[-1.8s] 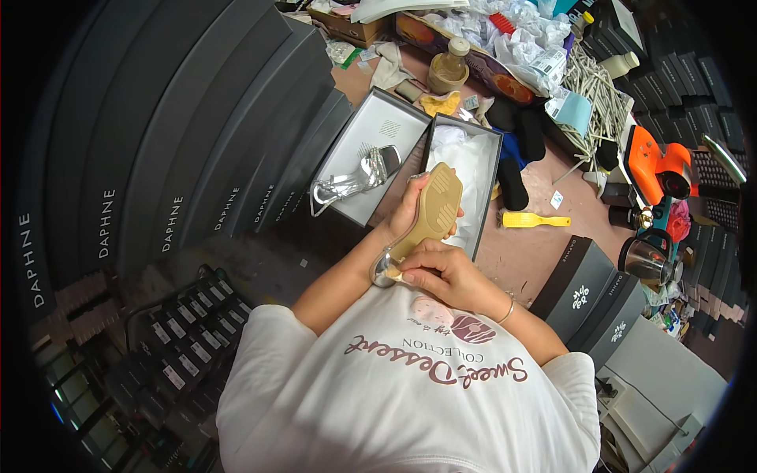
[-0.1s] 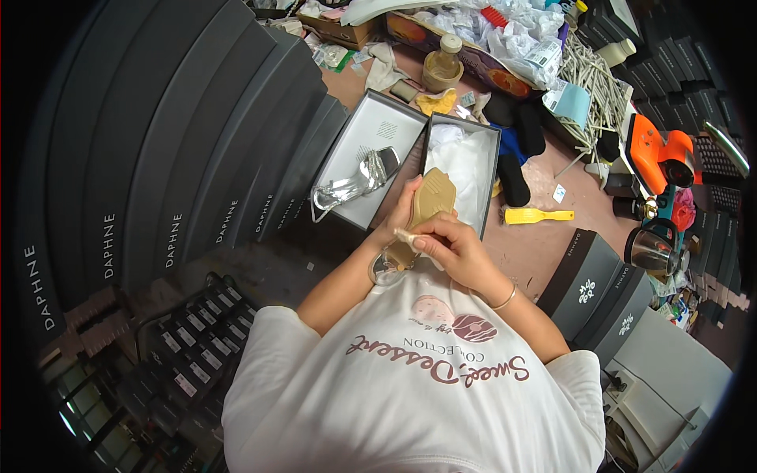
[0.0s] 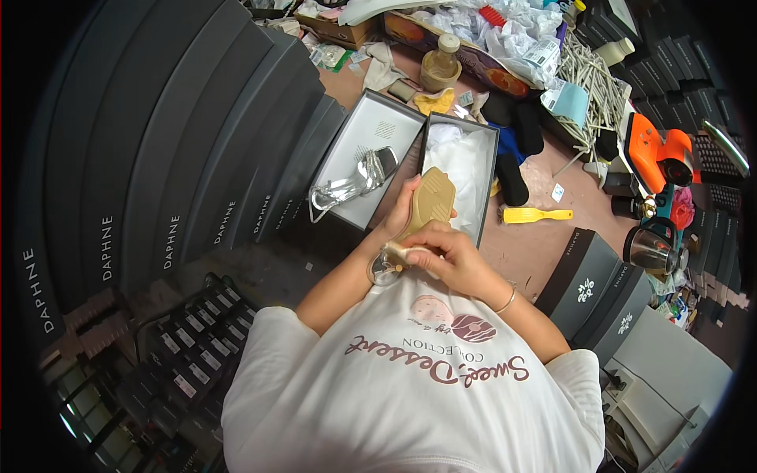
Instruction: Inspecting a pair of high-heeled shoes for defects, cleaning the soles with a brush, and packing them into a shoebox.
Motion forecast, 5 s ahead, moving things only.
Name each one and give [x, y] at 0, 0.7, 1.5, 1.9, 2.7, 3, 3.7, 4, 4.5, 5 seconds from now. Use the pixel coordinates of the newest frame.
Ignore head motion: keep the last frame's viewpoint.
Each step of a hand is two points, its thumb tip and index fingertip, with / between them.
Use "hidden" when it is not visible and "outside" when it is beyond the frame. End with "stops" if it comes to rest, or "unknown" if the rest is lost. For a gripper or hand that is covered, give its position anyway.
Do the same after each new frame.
silver high-heeled sandal with tan sole: [422, 216] [421, 190] [478, 177] [483, 181] [489, 187] stops
silver high-heeled sandal with tan sole: [355, 182] [355, 182] [404, 169] [417, 170] [427, 188] [436, 203] [430, 195] [431, 207] [408, 154] [436, 160]
small yellowish-white cleaning rag: [405, 253] [450, 222] [450, 233] [450, 227] [446, 228] [415, 260] [443, 241] [428, 254] [454, 241] [422, 247]
left hand: [418, 173]/[450, 181] [395, 148]/[436, 141] [385, 209]/[410, 183] [404, 205]/[423, 182] [410, 214]/[430, 207] [420, 225]/[441, 227] [419, 219]/[435, 219] [420, 225]/[435, 225] [405, 192]/[419, 177] [427, 201]/[439, 195]
right hand: [408, 257]/[404, 248] [455, 225]/[448, 221] [454, 236]/[452, 231] [455, 229]/[451, 227] [454, 243]/[455, 232] [428, 275]/[424, 258] [448, 261]/[451, 244] [431, 275]/[430, 261] [462, 243]/[455, 235] [432, 258]/[427, 243]

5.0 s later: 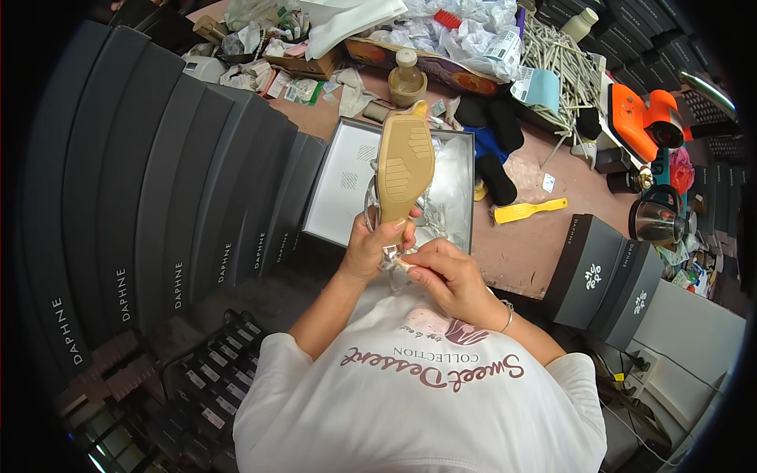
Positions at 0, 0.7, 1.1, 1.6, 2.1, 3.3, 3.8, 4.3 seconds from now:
silver high-heeled sandal with tan sole: [432, 215] [432, 215] [432, 215] [432, 215] [432, 215] [381, 291] stops
silver high-heeled sandal with tan sole: [401, 180] [399, 178] [405, 187] [398, 196] [345, 174] [347, 197] stops
small yellowish-white cleaning rag: [402, 264] [432, 235] [426, 246] [405, 252] [465, 218] [458, 251] [437, 264] [436, 218]
left hand: [401, 219]/[414, 211] [407, 217]/[416, 206] [402, 216]/[419, 208] [400, 225]/[408, 216] [362, 199]/[342, 175] [421, 272]/[431, 261] [426, 281]/[432, 277] [421, 274]/[429, 267]
right hand: [413, 273]/[406, 259] [435, 229]/[429, 234] [431, 252]/[426, 239] [411, 258]/[410, 253] [472, 216]/[466, 216] [461, 259]/[460, 249] [439, 269]/[439, 263] [441, 213]/[440, 217]

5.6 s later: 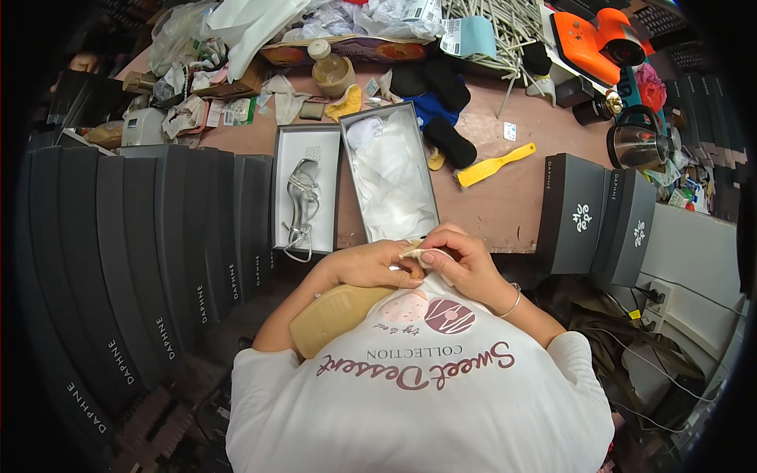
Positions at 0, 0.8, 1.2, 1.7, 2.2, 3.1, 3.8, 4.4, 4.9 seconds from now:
small yellowish-white cleaning rag: [415, 253] [420, 225] [394, 260] [394, 258] [403, 266] [408, 274] [405, 270] [400, 267] [416, 273]
right hand: [426, 260]/[423, 253] [422, 232]/[421, 223] [409, 280]/[404, 267] [407, 275]/[404, 263] [414, 283]/[407, 271] [417, 284]/[412, 271] [416, 285]/[407, 272] [412, 284]/[402, 272] [424, 286]/[416, 273]

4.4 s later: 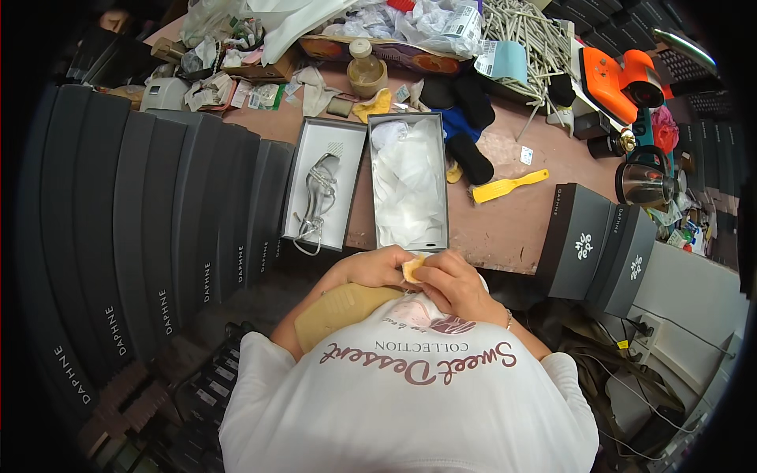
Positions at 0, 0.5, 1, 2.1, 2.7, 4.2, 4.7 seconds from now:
small yellowish-white cleaning rag: [413, 270] [427, 277] [413, 268] [417, 276] [434, 275] [422, 275] [446, 257]
right hand: [421, 288]/[415, 275] [433, 292]/[428, 278] [424, 287]/[417, 274] [427, 292]/[427, 279] [436, 291]/[434, 277] [429, 291]/[425, 278] [449, 274]/[449, 262]

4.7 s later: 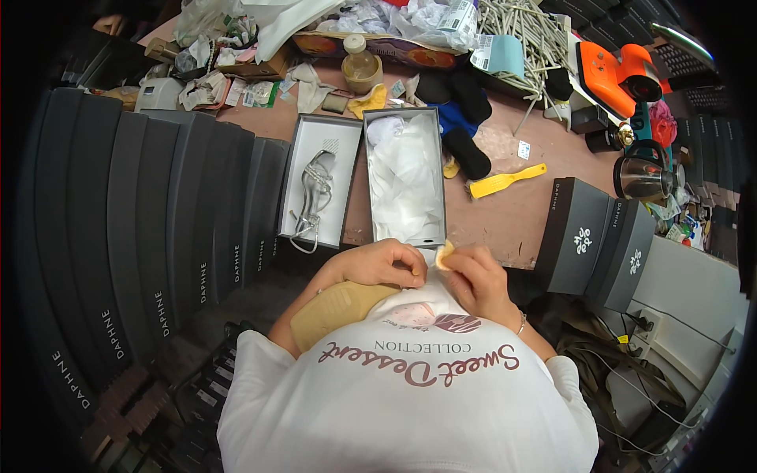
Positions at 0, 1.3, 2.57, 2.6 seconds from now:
small yellowish-white cleaning rag: [444, 255] [422, 269] [456, 211] [451, 214]
left hand: [419, 287]/[415, 288] [415, 286]/[423, 283] [406, 272]/[417, 266] [406, 272]/[417, 265]
right hand: [447, 272]/[446, 261] [429, 287]/[424, 273] [452, 227]/[450, 221] [451, 217]/[446, 213]

